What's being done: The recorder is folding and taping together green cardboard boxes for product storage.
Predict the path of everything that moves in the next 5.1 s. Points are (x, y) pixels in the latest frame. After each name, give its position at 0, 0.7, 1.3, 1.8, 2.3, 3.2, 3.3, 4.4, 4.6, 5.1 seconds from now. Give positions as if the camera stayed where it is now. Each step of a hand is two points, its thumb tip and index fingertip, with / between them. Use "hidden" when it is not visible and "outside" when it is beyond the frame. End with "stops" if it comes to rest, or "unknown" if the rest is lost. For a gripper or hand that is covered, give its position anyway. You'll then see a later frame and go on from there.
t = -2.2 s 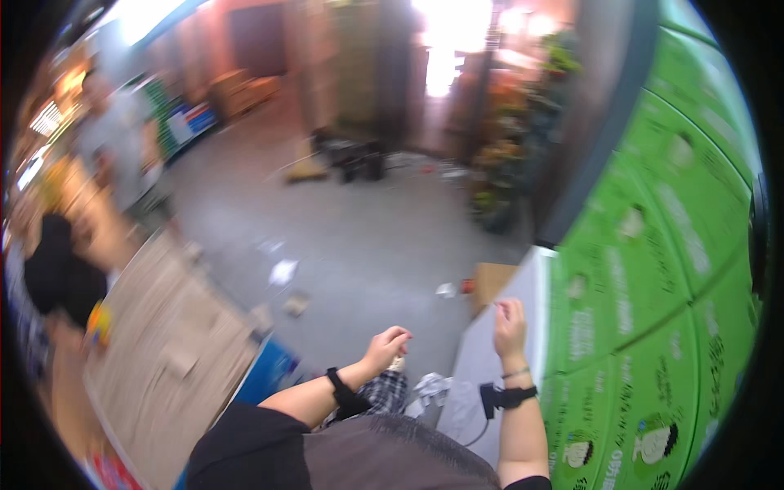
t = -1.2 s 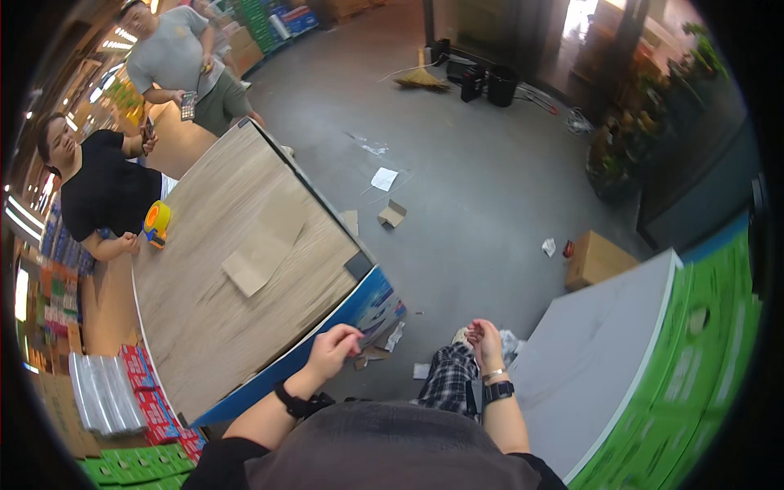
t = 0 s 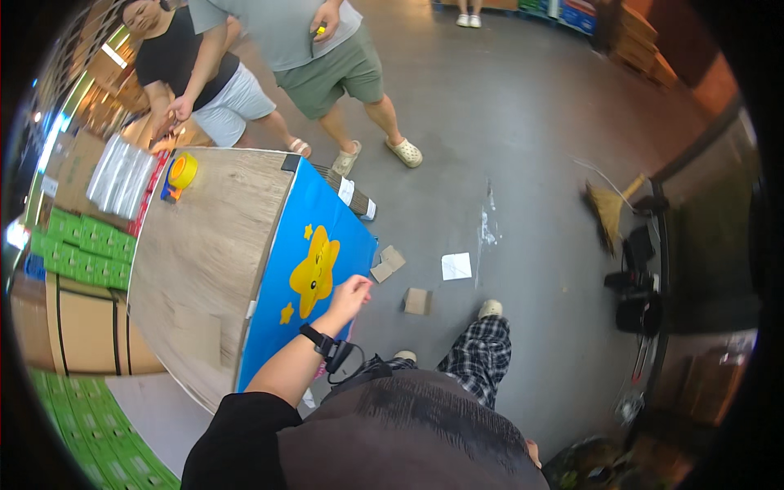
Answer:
bundle of flattened green cardboard boxes: (347, 194) (347, 194) (288, 160) (287, 151) (289, 96) (200, 216) (176, 241) (272, 243) (272, 243) (298, 224)
thin white plastic strap: hidden hidden hidden hidden hidden (209, 244) (186, 300) (260, 282) (260, 282) (262, 315)
thin white plastic strap: hidden hidden hidden hidden hidden (297, 69) (275, 82) (282, 102) (282, 102) (308, 104)
left hand: (368, 283)/(371, 285) (368, 216)/(368, 218) (321, 175)/(300, 205) (328, 158)/(302, 179) (308, 102)/(275, 118) (235, 474)/(161, 436) outside/(183, 475) (271, 425)/(259, 422) (294, 430)/(284, 427) (355, 406)/(341, 406)
right hand: (524, 439)/(520, 440) (531, 161)/(529, 164) (448, 107)/(450, 112) (384, 129)/(386, 134) (396, 156)/(412, 178) (304, 92)/(301, 109) (292, 95)/(293, 109) (331, 40)/(321, 48) (425, 31)/(431, 38) (417, 72)/(403, 88)

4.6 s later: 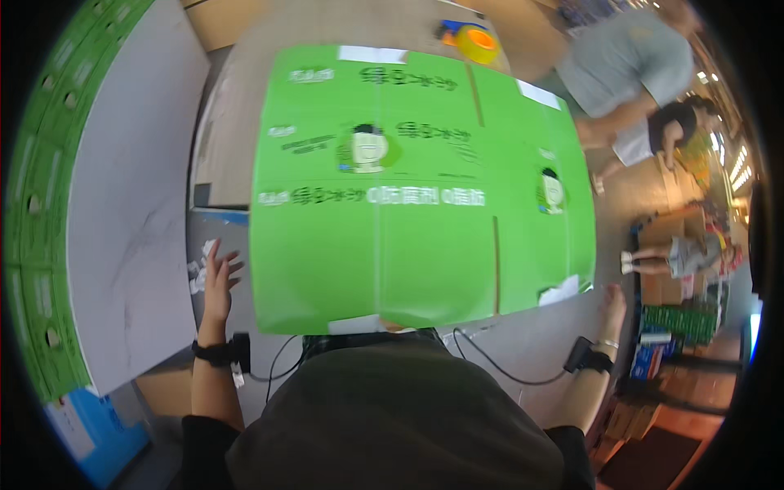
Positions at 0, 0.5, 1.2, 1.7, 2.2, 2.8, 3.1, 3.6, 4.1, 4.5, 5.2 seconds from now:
bundle of flattened green cardboard boxes: (423, 190) (430, 192) (484, 215) (437, 68) (410, 114) (384, 183) stops
thin white plastic strap: (377, 190) (335, 187) (316, 127) (295, 52) (300, 115) (327, 201) (327, 201) (341, 218) (341, 214) (337, 211) (334, 210)
thin white plastic strap: (564, 190) (553, 194) (591, 180) (624, 168) (616, 173) (541, 169) stops
left hand: (224, 262)/(217, 241) (268, 298)/(261, 283) (94, 257)/(81, 218) (201, 97)/(196, 79) (174, 127)/(176, 123) (218, 191)/(194, 162) (328, 241)/(318, 228) (338, 225)/(336, 221) (355, 216)/(337, 218) (358, 212)/(343, 217) (354, 219)/(340, 220)
right hand: (619, 284)/(612, 283) (584, 274)/(569, 262) (688, 297)/(676, 273) (633, 190)/(623, 167) (641, 175)/(619, 164) (556, 155)/(572, 138) (383, 213)/(363, 192) (361, 204)/(354, 199) (359, 201)/(351, 199) (346, 195)/(341, 188) (346, 191)/(340, 184)

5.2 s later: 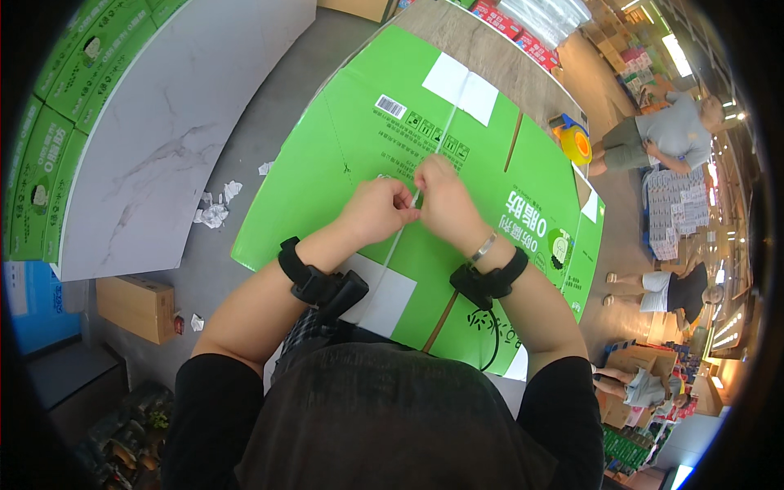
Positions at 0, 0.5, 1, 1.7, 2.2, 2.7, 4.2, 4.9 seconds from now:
right hand: (423, 189)/(424, 181) (418, 185)/(420, 176) (419, 160)/(420, 164) (468, 174)/(460, 156) (429, 189)/(427, 173) (434, 191)/(433, 180) (431, 183)/(431, 176) (439, 183)/(434, 179)

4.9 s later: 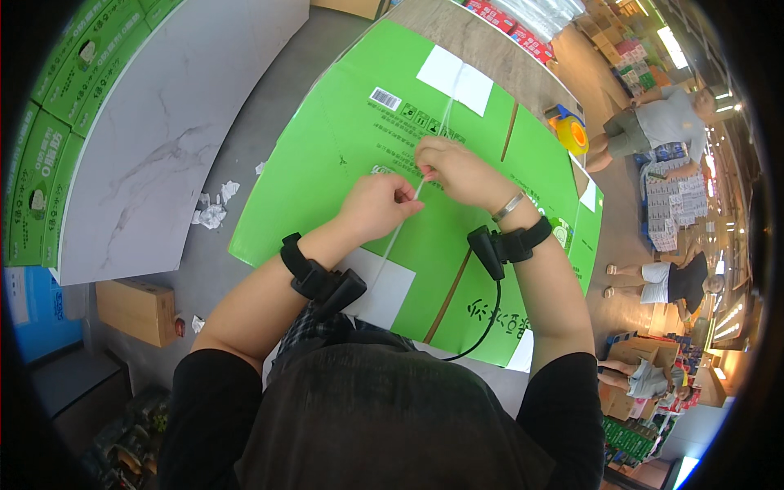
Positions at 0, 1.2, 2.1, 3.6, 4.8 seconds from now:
thin white plastic strap: (419, 189) (421, 186) (421, 182) (419, 177) (413, 204)
left hand: (417, 207)/(406, 202) (422, 194)/(419, 194) (417, 195)/(416, 195) (417, 189)/(415, 187) (421, 186)/(419, 192)
right hand: (436, 173)/(431, 169) (415, 258)/(418, 249) (423, 171)/(428, 174) (421, 170)/(424, 166) (411, 220)/(411, 219)

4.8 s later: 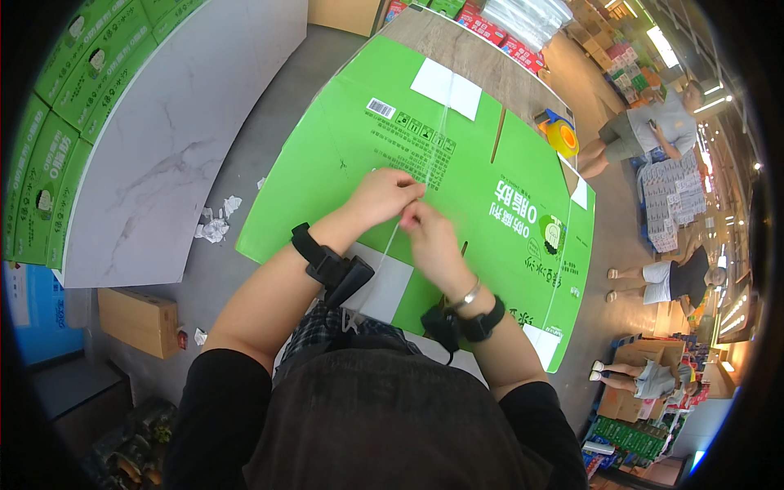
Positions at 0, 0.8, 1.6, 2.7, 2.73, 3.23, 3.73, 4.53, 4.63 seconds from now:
thin white plastic strap: (562, 251) (562, 251) (546, 269) (550, 259) (550, 258) (547, 257) (547, 258) stops
left hand: (417, 188)/(415, 195) (375, 311)/(386, 306) (535, 278)/(528, 272) (543, 272)/(541, 268) (542, 271)/(540, 268) (537, 269)/(535, 267) (536, 271)/(536, 269) stops
right hand: (409, 220)/(408, 219) (566, 284)/(556, 319) (595, 298)/(592, 317) (538, 255)/(537, 253) stops

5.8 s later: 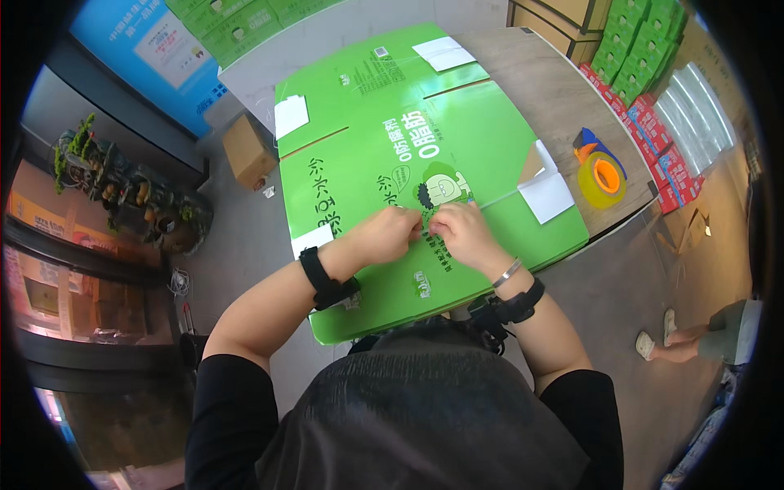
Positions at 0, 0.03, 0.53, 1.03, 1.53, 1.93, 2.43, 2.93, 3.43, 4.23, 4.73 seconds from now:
thin white plastic strap: (425, 220) (425, 221) (424, 221) (425, 224) (424, 227) (407, 232) (411, 232) (416, 228) (423, 220) stops
left hand: (414, 236)/(411, 232) (413, 236)/(411, 232) (413, 233)/(414, 229) (405, 237)/(412, 233) (400, 239)/(405, 232) (380, 239)/(384, 240) (240, 278)/(249, 271) (398, 252)/(398, 244) (407, 235)/(411, 230) (399, 238)/(409, 232) (406, 239)/(416, 230)
right hand: (435, 224)/(436, 233) (435, 224)/(436, 233) (435, 224)/(436, 233) (504, 192)/(455, 243) (496, 193)/(471, 260) (420, 227)/(425, 230) stops

